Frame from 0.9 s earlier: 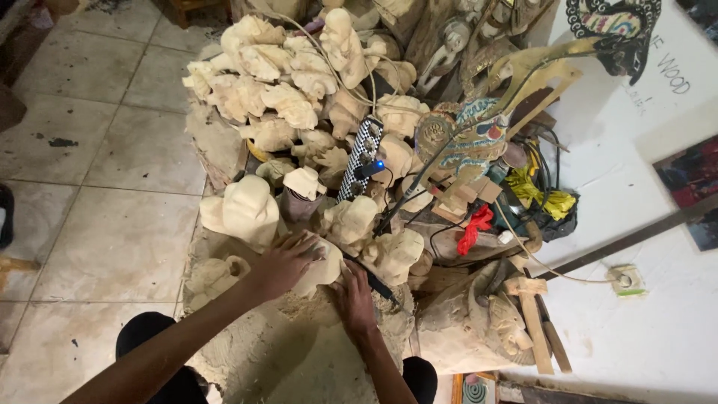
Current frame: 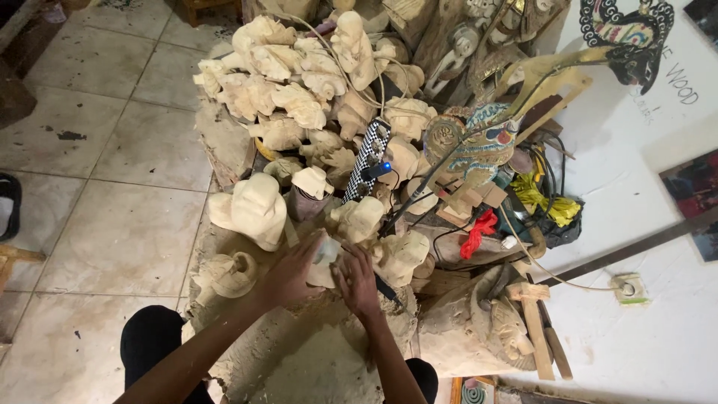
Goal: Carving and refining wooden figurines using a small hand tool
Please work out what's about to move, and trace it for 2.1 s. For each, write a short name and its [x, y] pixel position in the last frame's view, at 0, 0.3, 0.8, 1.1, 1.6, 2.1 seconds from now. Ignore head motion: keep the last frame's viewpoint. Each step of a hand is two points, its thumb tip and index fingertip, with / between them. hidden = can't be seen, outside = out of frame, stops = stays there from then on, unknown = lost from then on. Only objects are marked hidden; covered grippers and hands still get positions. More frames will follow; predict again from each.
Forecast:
left hand: [326, 288]/[331, 231] [321, 291]/[329, 226] [342, 300]/[324, 235] [335, 295]/[328, 236] [333, 281]/[329, 237] [330, 290]/[331, 240]

